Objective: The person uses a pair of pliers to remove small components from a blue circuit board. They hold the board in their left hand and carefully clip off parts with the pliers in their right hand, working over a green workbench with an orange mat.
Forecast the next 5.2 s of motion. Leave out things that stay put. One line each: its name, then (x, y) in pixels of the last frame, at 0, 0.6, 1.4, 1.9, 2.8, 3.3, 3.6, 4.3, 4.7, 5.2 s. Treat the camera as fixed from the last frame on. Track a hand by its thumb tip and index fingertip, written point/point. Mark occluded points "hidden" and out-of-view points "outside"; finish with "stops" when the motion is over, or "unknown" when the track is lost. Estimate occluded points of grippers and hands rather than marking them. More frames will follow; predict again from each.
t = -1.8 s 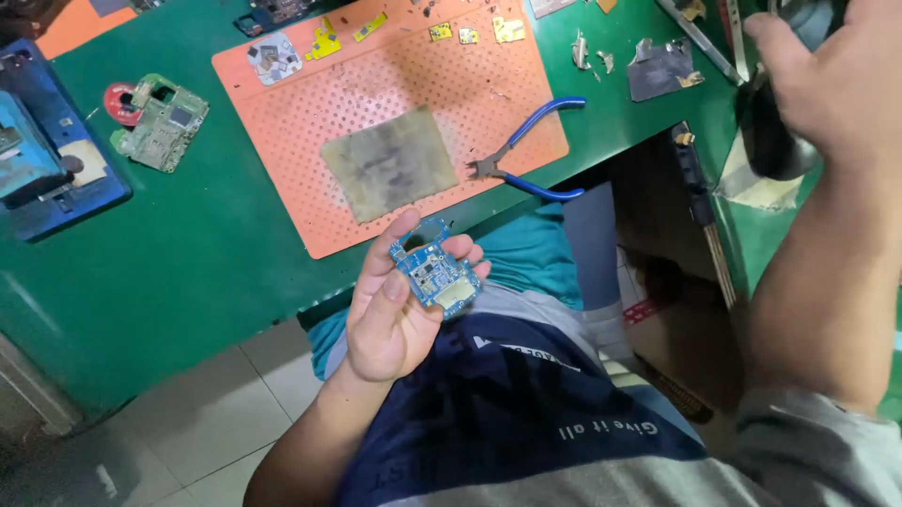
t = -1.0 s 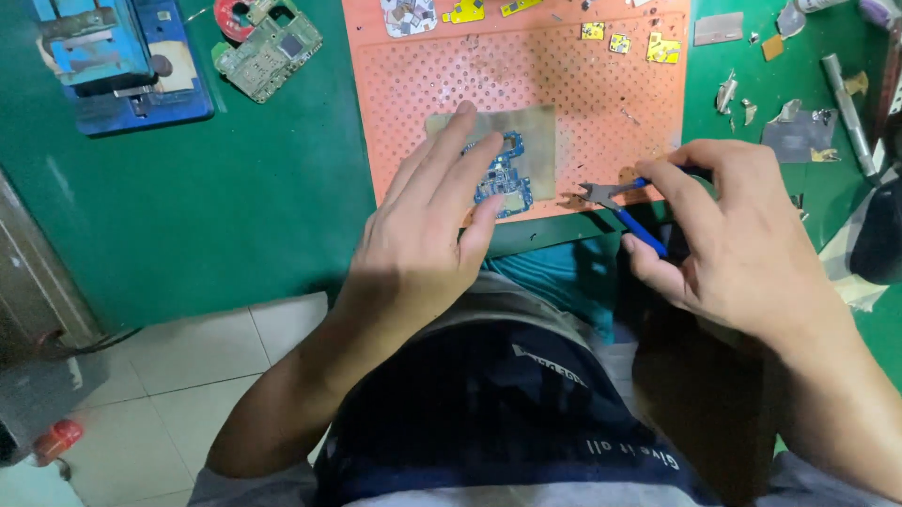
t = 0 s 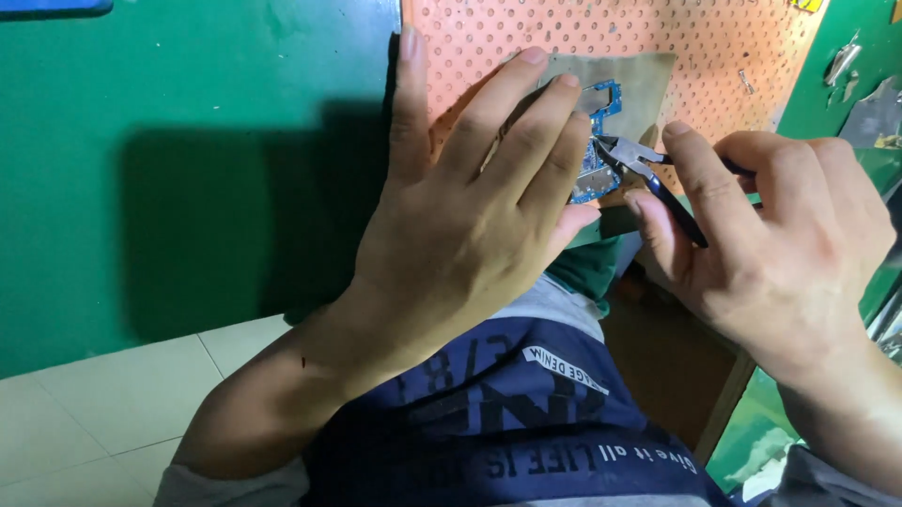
blue circuit board: (598, 152) (594, 148) (597, 149) (597, 146) (594, 145) (592, 145) (594, 144) (593, 143) (595, 145) (576, 346)
blue-handled cutting pliers: (653, 166) (647, 164) (659, 158) (669, 169) (652, 162) (658, 139) (671, 139) (653, 148) (655, 150) (671, 342)
left hand: (597, 190)/(578, 112) (594, 184)/(577, 107) (600, 185)/(577, 113) (600, 185)/(577, 106) (593, 186)/(575, 112) (589, 191)/(575, 112) (592, 188)/(573, 105) (602, 185)/(579, 102) (597, 186)/(582, 103) (615, 430)/(562, 365)
right hand: (630, 193)/(674, 130) (624, 194)/(670, 126) (652, 170)/(675, 135) (662, 193)/(692, 128) (629, 176)/(668, 131) (652, 146)/(685, 116) (659, 167)/(692, 102) (638, 170)/(664, 110) (647, 154)/(671, 121) (618, 349)/(618, 291)

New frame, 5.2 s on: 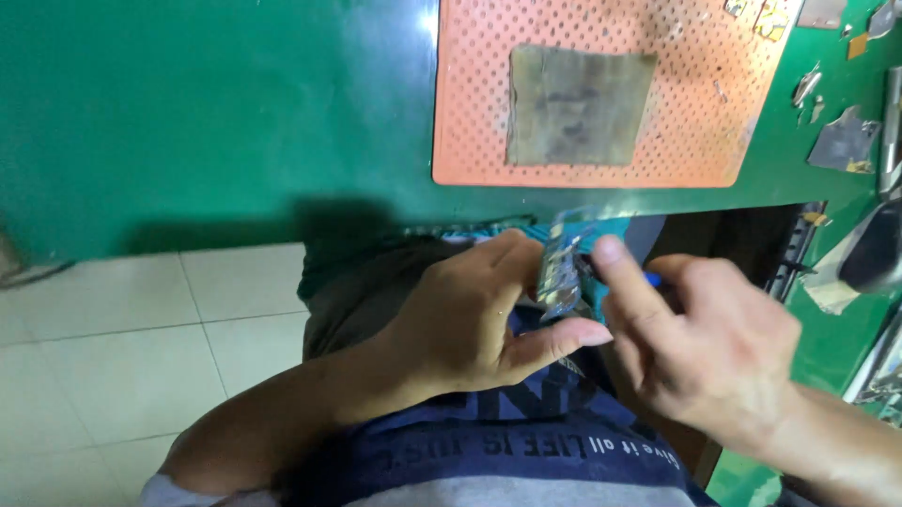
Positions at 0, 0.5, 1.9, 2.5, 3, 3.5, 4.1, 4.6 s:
blue circuit board: (565, 268) (559, 378) (566, 400) (597, 401) (571, 424) (590, 422) (588, 425) (565, 413)
blue-handled cutting pliers: (648, 282) hidden (638, 411) (629, 408) (613, 437) (633, 407) (627, 410) (597, 433)
left hand: (593, 336)/(553, 288) (564, 404)/(526, 415) (570, 419)/(514, 433) (612, 427)/(635, 365) (577, 441)/(602, 393) (606, 432)/(609, 390) (602, 427)/(608, 387) (569, 436)/(596, 394)
right hand: (606, 306)/(607, 246) (621, 413)/(591, 366) (642, 454)/(600, 398) (664, 440)/(618, 374) (633, 462)/(612, 390) (635, 435)/(630, 372) (630, 434)/(626, 382) (619, 457)/(596, 408)

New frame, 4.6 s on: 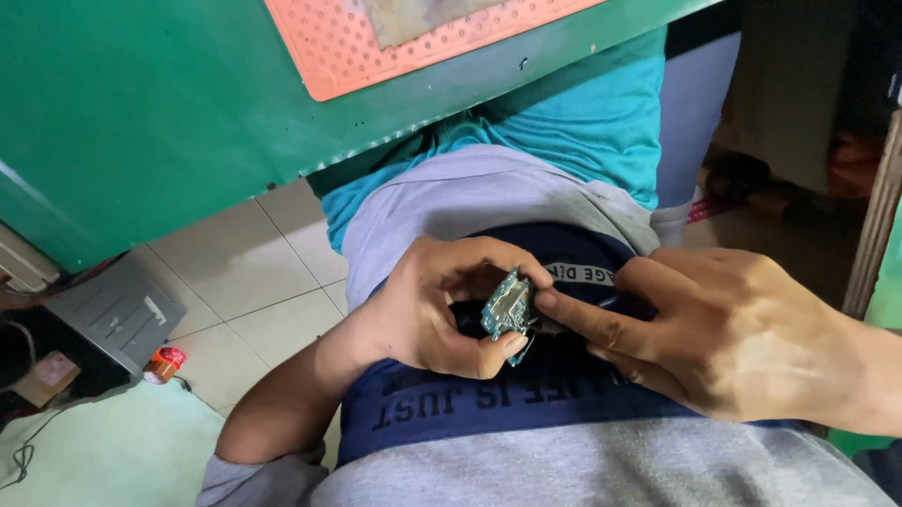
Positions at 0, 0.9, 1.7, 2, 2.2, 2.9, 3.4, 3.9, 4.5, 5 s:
blue circuit board: (509, 311) (521, 297) (524, 291) (519, 297) (512, 294) (520, 326) (516, 312) (509, 287) (501, 297) (505, 303)
blue-handled cutting pliers: (561, 328) (597, 313) (575, 313) (568, 317) (561, 319) (574, 306) (577, 297) (583, 302) (579, 276) (579, 274)
left hand: (518, 335)/(544, 284) (526, 324)/(471, 342) (512, 302)/(465, 325) (507, 334)/(520, 258) (510, 312)/(533, 219) (541, 338)/(520, 273) (536, 326)/(519, 264) (512, 318)/(540, 262) (539, 304)/(506, 245) (536, 319)/(487, 263)
right hand: (599, 351)/(549, 300) (609, 348)/(555, 296) (612, 343)/(557, 282) (609, 343)/(554, 285) (605, 341)/(548, 282) (603, 331)/(567, 276) (599, 325)/(581, 267) (593, 328)/(579, 267) (596, 304)/(573, 242) (584, 297)/(557, 237)

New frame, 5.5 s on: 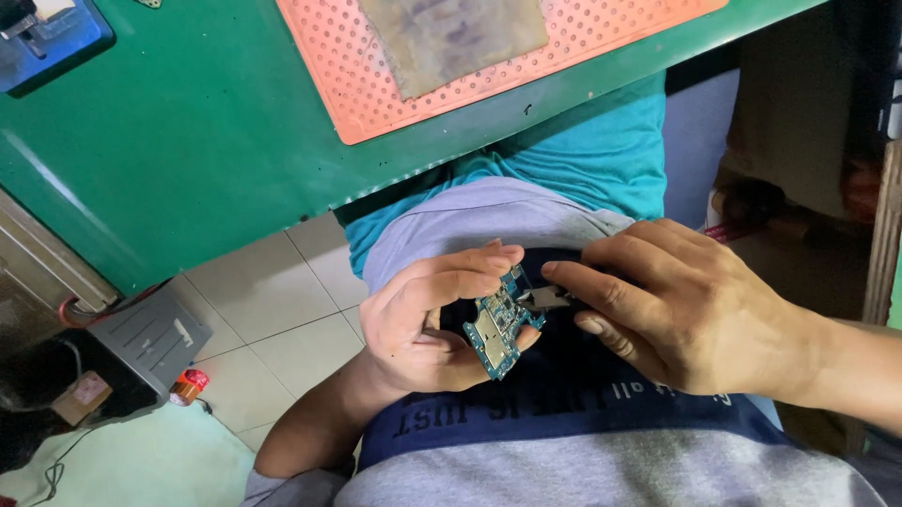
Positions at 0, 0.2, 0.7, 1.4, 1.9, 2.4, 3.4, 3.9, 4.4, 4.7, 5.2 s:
blue circuit board: (502, 321) (502, 322) (498, 313) (500, 316) (508, 337) (528, 65) (648, 13) (650, 25) hidden hidden hidden
blue-handled cutting pliers: (568, 299) (569, 301) (569, 317) (568, 315) (572, 309) (876, 135) hidden hidden hidden outside outside
left hand: (534, 340)/(493, 283) (535, 341)/(494, 284) (517, 338)/(510, 266) (523, 342)/(507, 269) (528, 340)/(519, 297) (560, 151)/outside (620, 23)/outside (612, 19)/outside unknown
right hand: (584, 322)/(555, 270) (583, 322)/(555, 271) (592, 339)/(560, 293) (587, 339)/(560, 291) (587, 330)/(565, 278) (667, 198)/(811, 45) unknown

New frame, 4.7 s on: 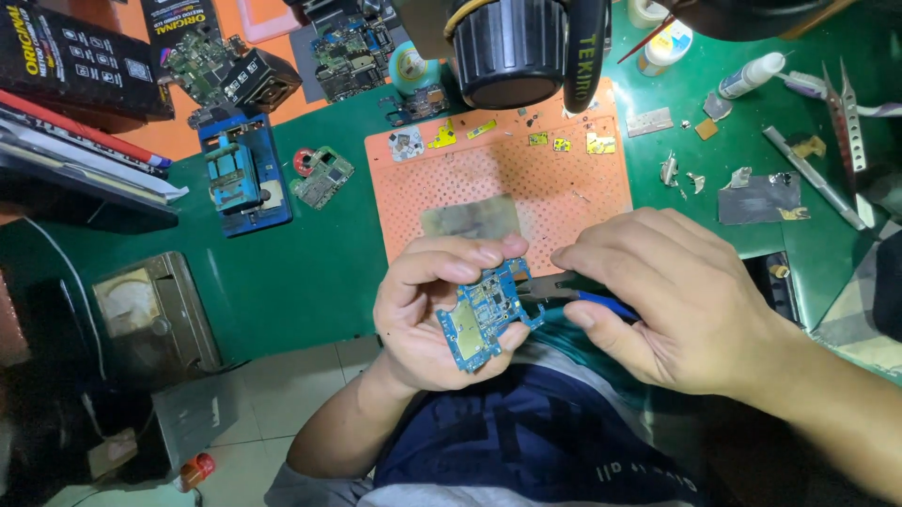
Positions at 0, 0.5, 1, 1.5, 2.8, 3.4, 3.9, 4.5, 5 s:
blue circuit board: (486, 313) (481, 315) (486, 315) (486, 312) (481, 317) (482, 320) (480, 320) (490, 321) (466, 335)
blue-handled cutting pliers: (575, 292) (569, 296) (565, 300) (566, 305) (561, 307) (564, 312) stops
left hand: (518, 332)/(470, 278) (508, 337)/(471, 278) (514, 336)/(477, 276) (509, 332)/(491, 268) (511, 332)/(480, 274) (507, 337)/(484, 277) (510, 341)/(479, 275) (519, 339)/(484, 278) (500, 348)/(451, 298)
right hand: (575, 313)/(562, 263) (570, 318)/(557, 271) (564, 318)/(555, 280) (569, 323)/(552, 299) (565, 323)/(548, 304) (578, 327)/(552, 313) (575, 336)/(559, 308) (586, 338)/(570, 311) (569, 333)/(564, 274)

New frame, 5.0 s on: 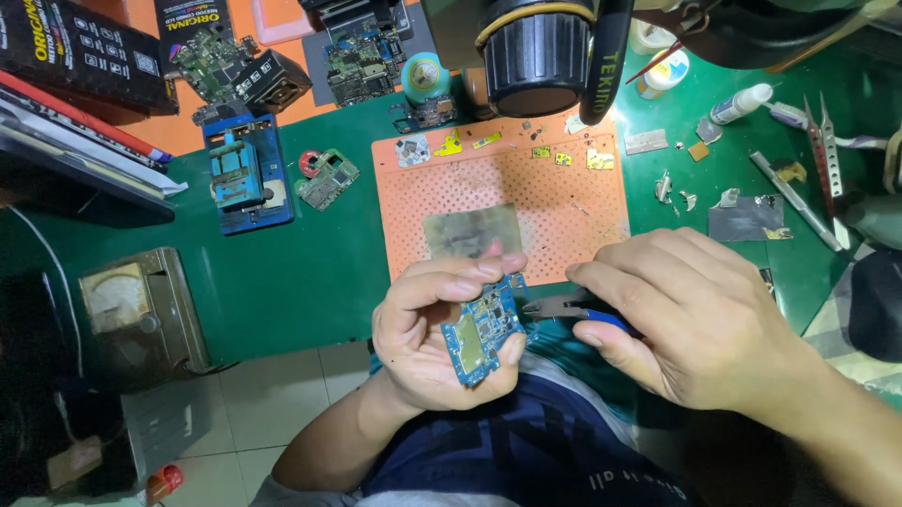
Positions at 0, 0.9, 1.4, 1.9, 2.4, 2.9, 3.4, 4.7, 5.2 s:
blue circuit board: (485, 328) (494, 332) (502, 331) (500, 337) (497, 333) (494, 321) (504, 324) (502, 335) (505, 336)
left hand: (517, 342)/(473, 291) (528, 345)/(483, 290) (536, 341)/(490, 291) (537, 342)/(487, 299) (533, 341)/(485, 293) (520, 344)/(497, 280) (526, 345)/(500, 280) (535, 341)/(495, 295) (534, 338)/(500, 296)
right hand: (583, 330)/(578, 275) (576, 337)/(572, 279) (575, 335)/(570, 292) (573, 339)/(566, 301) (573, 341)/(573, 309) (577, 347)/(568, 297) (583, 349)/(544, 296) (581, 334)/(563, 297) (578, 332)/(563, 306)

